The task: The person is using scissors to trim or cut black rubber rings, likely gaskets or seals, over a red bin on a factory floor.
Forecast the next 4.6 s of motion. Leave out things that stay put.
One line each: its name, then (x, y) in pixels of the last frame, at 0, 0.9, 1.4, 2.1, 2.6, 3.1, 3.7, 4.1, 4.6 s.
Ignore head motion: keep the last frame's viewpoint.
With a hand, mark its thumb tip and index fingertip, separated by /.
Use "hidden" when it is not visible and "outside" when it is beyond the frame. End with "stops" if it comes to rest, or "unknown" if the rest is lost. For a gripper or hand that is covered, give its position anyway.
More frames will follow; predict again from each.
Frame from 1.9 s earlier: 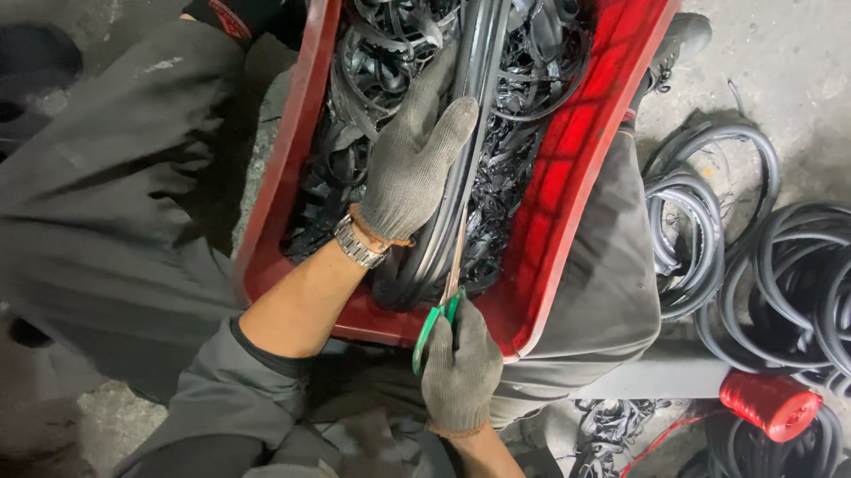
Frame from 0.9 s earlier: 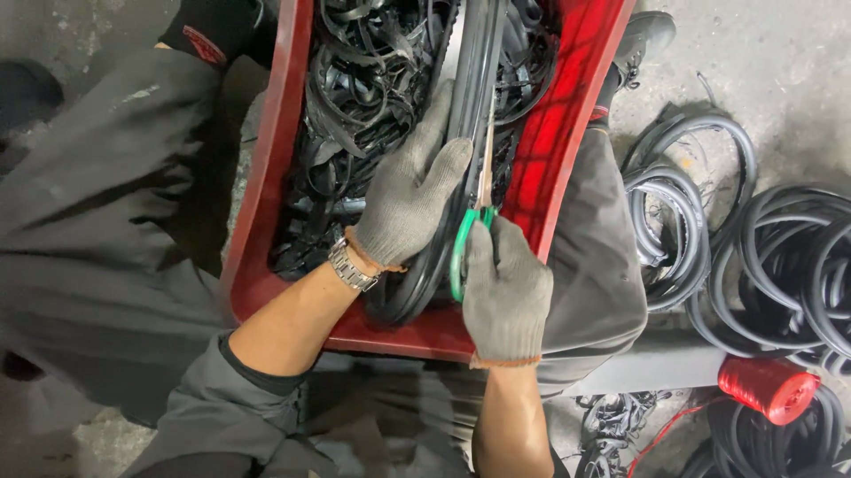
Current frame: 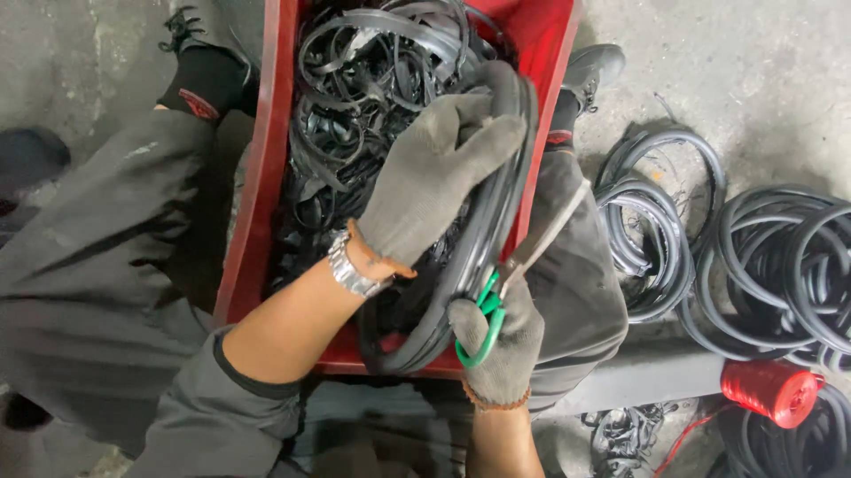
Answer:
green-handled scissors: (508, 275) (450, 288) (425, 304) (442, 272) (457, 225) (488, 225) (484, 292) (463, 283) (419, 286)
black rubber ring: (465, 219) (431, 147) (430, 150) (434, 150) (439, 152) (460, 159) (484, 179) (473, 149) (416, 143)
left hand: (514, 129)/(492, 112) (429, 161)/(423, 118) (429, 149)/(414, 101) (436, 158)/(417, 105) (435, 167)/(418, 118) (456, 207)/(450, 164) (531, 123)/(522, 69) (467, 146)/(475, 110) (397, 114)/(401, 88)
right hand: (456, 302)/(486, 261) (447, 310)/(443, 294) (417, 329)/(432, 313) (436, 294)/(446, 280) (452, 244)/(458, 238) (471, 252)/(467, 242) (446, 322)/(451, 295) (456, 307)/(449, 291) (413, 313)/(427, 289)

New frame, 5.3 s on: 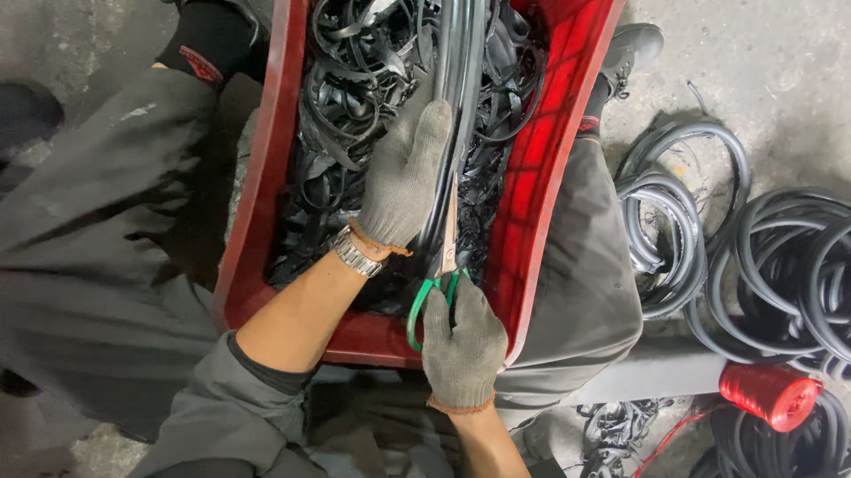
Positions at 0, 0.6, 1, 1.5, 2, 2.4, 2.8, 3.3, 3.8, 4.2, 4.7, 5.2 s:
green-handled scissors: (445, 266) (492, 220) (519, 228) (506, 271) (487, 284) (456, 295) (449, 288) (460, 275) (482, 247) (503, 213) (512, 240) (477, 323)
black rubber ring: (449, 126) (475, 144) (498, 154) (520, 167) (491, 144) (457, 150) (451, 147) (464, 148) (477, 150) (484, 152) (483, 174) (550, 185)
left hand: (444, 110)/(446, 70) (475, 165)/(481, 113) (485, 224)/(478, 204) (575, 108)/(580, 72) (499, 140)/(508, 141) (462, 132)/(434, 78) (450, 120)/(432, 68) (471, 138)/(450, 77) (485, 155)/(466, 96) (485, 180)/(470, 119) (492, 171)/(473, 129) (592, 123)/(585, 80)
right hand: (437, 289)/(448, 273) (485, 243)/(491, 234) (489, 258)/(492, 239) (485, 290)/(477, 281) (480, 310)/(471, 290) (453, 321)/(461, 299) (447, 315)/(458, 294) (454, 299)/(462, 284) (478, 269)/(486, 252) (498, 238)/(504, 225) (472, 278)/(479, 263) (479, 287)/(470, 268)

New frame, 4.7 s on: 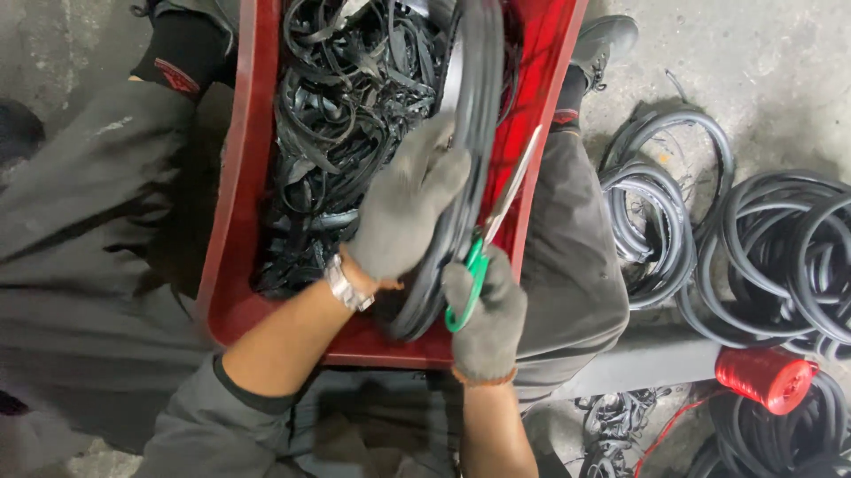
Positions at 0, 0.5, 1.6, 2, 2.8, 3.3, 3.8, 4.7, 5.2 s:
green-handled scissors: (489, 231) (460, 315) (435, 277) (451, 246) (458, 201) (450, 216) (439, 235) (450, 195) (450, 195)
black rubber ring: (456, 166) (507, 167) (429, 141) (447, 134) (380, 121) (312, 343) (446, 146) (358, 190) (252, 243)
left hand: (463, 161)/(445, 122) (535, 102)/(535, 65) (427, 105)/(409, 58) (447, 130)/(432, 76) (341, 110)/(341, 92) outside/(227, 320) (235, 140)/(217, 98) unknown
right hand: (451, 269)/(458, 255) (460, 278)/(452, 261) (427, 302)/(444, 280) (441, 269)/(448, 262) (435, 233)/(472, 218) (417, 183)/(428, 161) (568, 228)/(558, 197) (446, 194)/(456, 197) (445, 204)/(467, 213)

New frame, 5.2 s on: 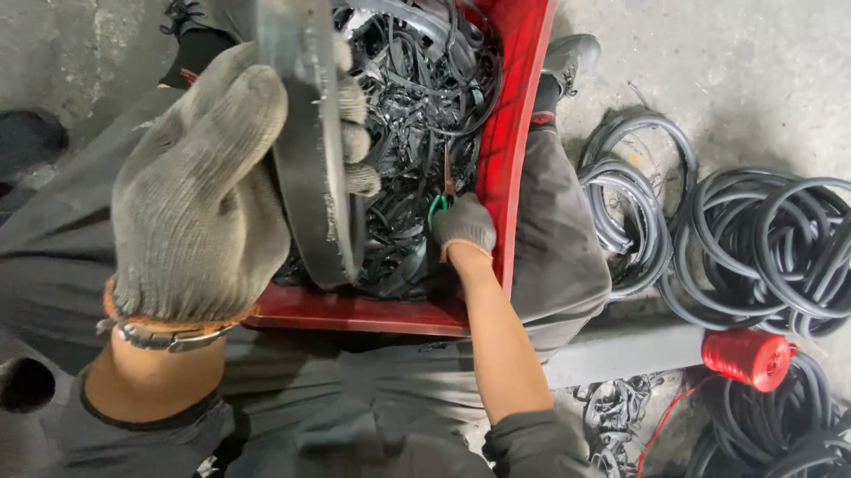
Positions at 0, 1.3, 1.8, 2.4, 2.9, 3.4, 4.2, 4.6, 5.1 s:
green-handled scissors: (447, 190) (463, 291) (461, 271) (467, 245) (457, 271) (461, 234) (462, 233) (487, 201) (491, 233)
black rubber ring: (312, 133) (433, 120) (444, 132) (443, 132) (439, 133) (439, 134) (442, 132) (445, 141) (440, 134)
left hand: (247, 102)/(302, 72) (422, 93)/(463, 97) (438, 84)/(475, 89) (437, 80)/(471, 92) (424, 88)/(467, 95) (428, 106)/(466, 114) (430, 117)/(470, 121) (437, 134)/(474, 134) (435, 126)/(451, 106)
right hand: (443, 198)/(463, 207) (457, 313)/(477, 289) (448, 298)/(483, 270) (458, 267)/(481, 245) (448, 295)/(471, 270) (452, 252)/(472, 239) (452, 253)/(471, 243) (484, 224)/(478, 221) (490, 251)/(478, 252)

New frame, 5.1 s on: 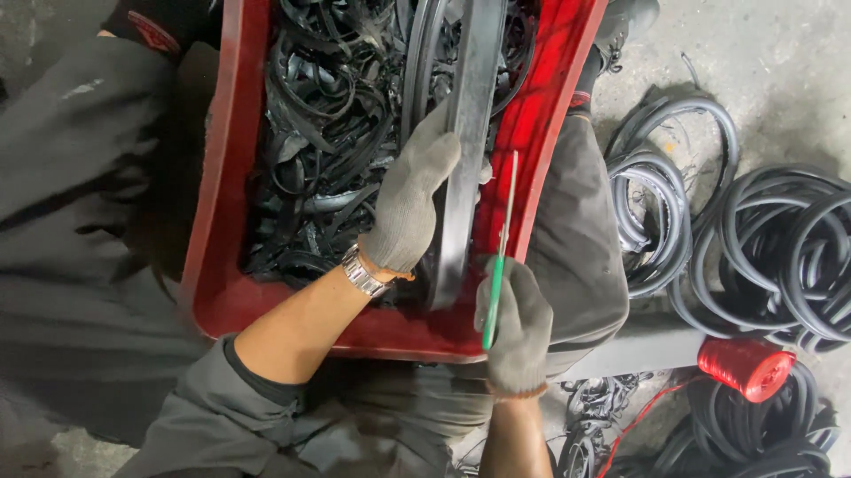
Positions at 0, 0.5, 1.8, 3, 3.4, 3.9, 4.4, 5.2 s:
green-handled scissors: (501, 252) (456, 298) (457, 269) (460, 264) (465, 242) (473, 218) (488, 191) (462, 295)
black rubber ring: (455, 139) (452, 154) (446, 138) (448, 133) (448, 132) (449, 122) (453, 131) (450, 139)
left hand: (450, 138)/(471, 96) (432, 39)/(498, 46) (430, 99)/(487, 94) (437, 121)/(487, 113) (433, 126)/(480, 116) (438, 132)/(486, 129) (445, 147)/(487, 135) (431, 91)/(476, 141)
right hand: (499, 277)/(484, 271) (423, 322)/(448, 305) (441, 296)/(479, 274) (446, 287)/(469, 274) (451, 265)/(469, 258) (460, 243)/(479, 231) (481, 224)/(499, 209) (450, 323)/(472, 310)

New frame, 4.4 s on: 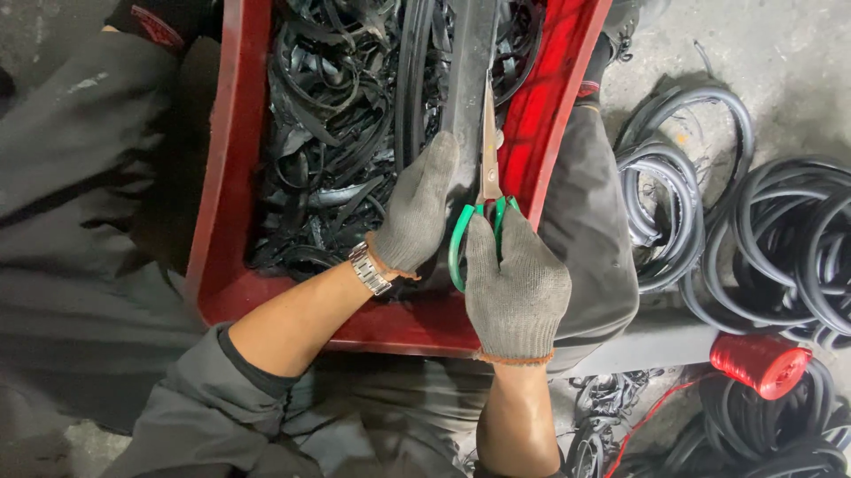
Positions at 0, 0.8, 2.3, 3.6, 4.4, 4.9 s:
green-handled scissors: (488, 186) (463, 292) (461, 273) (482, 287) (451, 285) (461, 249)
black rubber ring: (452, 126) (449, 134) (445, 144) (484, 149) (450, 124) (458, 124)
left hand: (444, 142)/(486, 131) (430, 86)/(475, 136) (426, 125)/(463, 138) outside/(520, 35) (429, 88)/(465, 112) (438, 97)/(474, 112)
right hand: (481, 219)/(499, 204) (451, 320)/(473, 307) (445, 302)/(469, 294) (484, 300)/(483, 280) (439, 312)/(460, 295) (444, 275)/(463, 264)

